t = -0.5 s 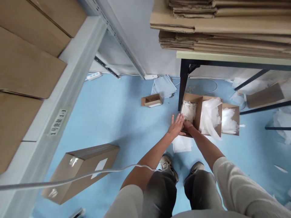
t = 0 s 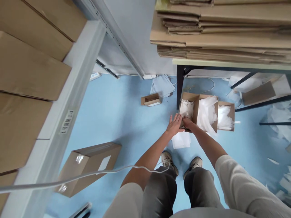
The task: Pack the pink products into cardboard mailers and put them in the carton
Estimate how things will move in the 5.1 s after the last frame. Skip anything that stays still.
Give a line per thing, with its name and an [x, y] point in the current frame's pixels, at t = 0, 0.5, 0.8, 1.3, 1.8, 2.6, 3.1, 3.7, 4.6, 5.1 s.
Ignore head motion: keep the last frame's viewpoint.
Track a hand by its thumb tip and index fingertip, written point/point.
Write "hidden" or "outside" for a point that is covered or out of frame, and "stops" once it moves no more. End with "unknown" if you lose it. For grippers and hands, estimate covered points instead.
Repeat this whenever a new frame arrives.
crumpled white packing paper: [186, 114] [186, 115] [186, 117] [194, 112] [248, 114] hidden hidden hidden outside outside
left hand: [184, 130]/[183, 116] [183, 130]/[182, 117] [185, 131]/[184, 116] [190, 127]/[188, 112] [241, 120]/[245, 94] unknown

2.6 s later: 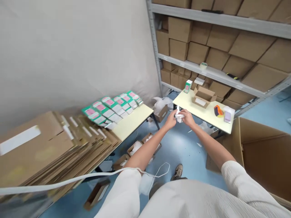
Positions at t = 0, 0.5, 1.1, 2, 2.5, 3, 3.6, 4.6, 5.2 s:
crumpled white packing paper: [179, 116] [204, 98] [202, 95] [197, 100] [197, 100] [197, 100] [197, 100] hidden hidden
green and pink product box: [188, 87] [188, 87] [188, 87] [188, 87] [186, 82] [185, 85] [186, 80] [203, 93] [201, 95]
left hand: [175, 119]/[178, 109] [201, 100]/[206, 93] [201, 93]/[203, 89] [194, 89]/[197, 86] [187, 84]/[190, 80] [186, 88]/[189, 84] [185, 80]/[189, 78] [198, 92]/[201, 88] [195, 92]/[198, 90]
right hand: [183, 117]/[177, 114] [208, 99]/[204, 95] [205, 94]/[202, 91] [203, 90]/[201, 89] [194, 84]/[193, 84] [192, 84]/[190, 84] [191, 84]/[191, 82] [207, 98]/[208, 93] [209, 97]/[208, 95]

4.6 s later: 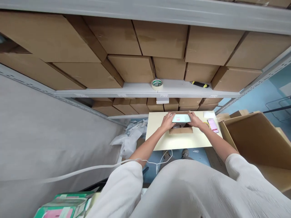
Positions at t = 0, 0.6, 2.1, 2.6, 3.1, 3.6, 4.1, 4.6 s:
orange and blue tape dispenser: [206, 125] [206, 125] [206, 125] [206, 125] [206, 125] [202, 124] [201, 124] [200, 116]
left hand: [174, 123]/[176, 115] [171, 123]/[174, 117] [171, 126]/[168, 117] [170, 123]/[171, 118] [175, 127]/[178, 123] stops
right hand: [189, 123]/[187, 115] [190, 120]/[188, 117] [190, 118]/[190, 116] [188, 119]/[189, 118] [189, 120]/[189, 119] [200, 128]/[202, 127] [201, 129]/[201, 126] [203, 119]/[202, 116]

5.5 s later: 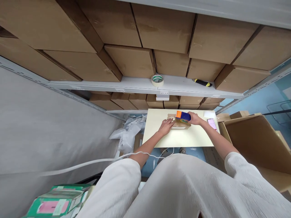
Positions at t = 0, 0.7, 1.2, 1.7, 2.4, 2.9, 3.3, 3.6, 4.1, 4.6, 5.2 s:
orange and blue tape dispenser: [183, 116] [184, 117] [183, 118] [183, 118] [178, 117] [177, 116] [177, 117] [177, 117] [179, 118] [200, 119] [203, 121]
left hand: [171, 126]/[175, 122] [174, 117]/[174, 115] [174, 118]/[171, 113] unknown
right hand: [186, 122]/[186, 116] [186, 123]/[187, 118] [186, 123]/[187, 119] [188, 122]/[187, 118] [186, 120]/[183, 116] [185, 119]/[183, 116] [184, 120]/[183, 116] [184, 119]/[183, 116] [188, 120]/[185, 117] [209, 122]/[206, 119] [210, 124]/[206, 120]

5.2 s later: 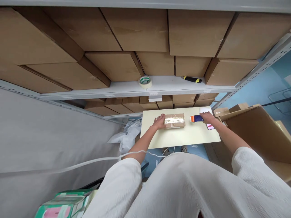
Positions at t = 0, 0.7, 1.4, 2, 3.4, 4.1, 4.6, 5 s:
orange and blue tape dispenser: [197, 119] [189, 119] [187, 121] [195, 123] [172, 81] stops
left hand: [166, 127]/[166, 114] [167, 127]/[166, 114] [167, 127]/[166, 114] [167, 127]/[166, 114] [167, 127]/[166, 115] [169, 130]/[170, 118] [183, 126]/[184, 116] [199, 124]/[199, 117]
right hand: [204, 120]/[201, 117] [194, 121]/[191, 116] [188, 122]/[187, 119] [198, 120]/[198, 122] [178, 105]/[177, 96] [174, 127]/[177, 119] [195, 122]/[197, 117] [206, 116]/[206, 113]

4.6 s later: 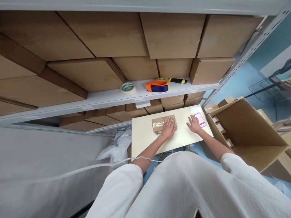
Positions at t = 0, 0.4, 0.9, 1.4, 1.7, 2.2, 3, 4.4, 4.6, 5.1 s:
white adhesive label: [195, 110] [195, 110] [195, 110] [195, 107] [195, 107] [194, 107] [195, 106] [190, 108] [189, 108] [176, 112]
left hand: [176, 128]/[175, 118] [191, 123]/[190, 116] [192, 123]/[192, 118] [190, 122]/[191, 118] [192, 113]/[192, 111] [193, 109]/[192, 107] [189, 109]/[190, 109] [186, 109]/[188, 108] [186, 109]/[187, 107] [170, 114]/[172, 113]
right hand: [187, 123]/[189, 117] [197, 114]/[197, 111] [190, 113]/[190, 111] [196, 110]/[193, 109] [198, 108]/[194, 107] [197, 107]/[194, 106] [203, 106]/[200, 106] [201, 109]/[199, 107] [195, 113]/[194, 108] [184, 112]/[184, 113]

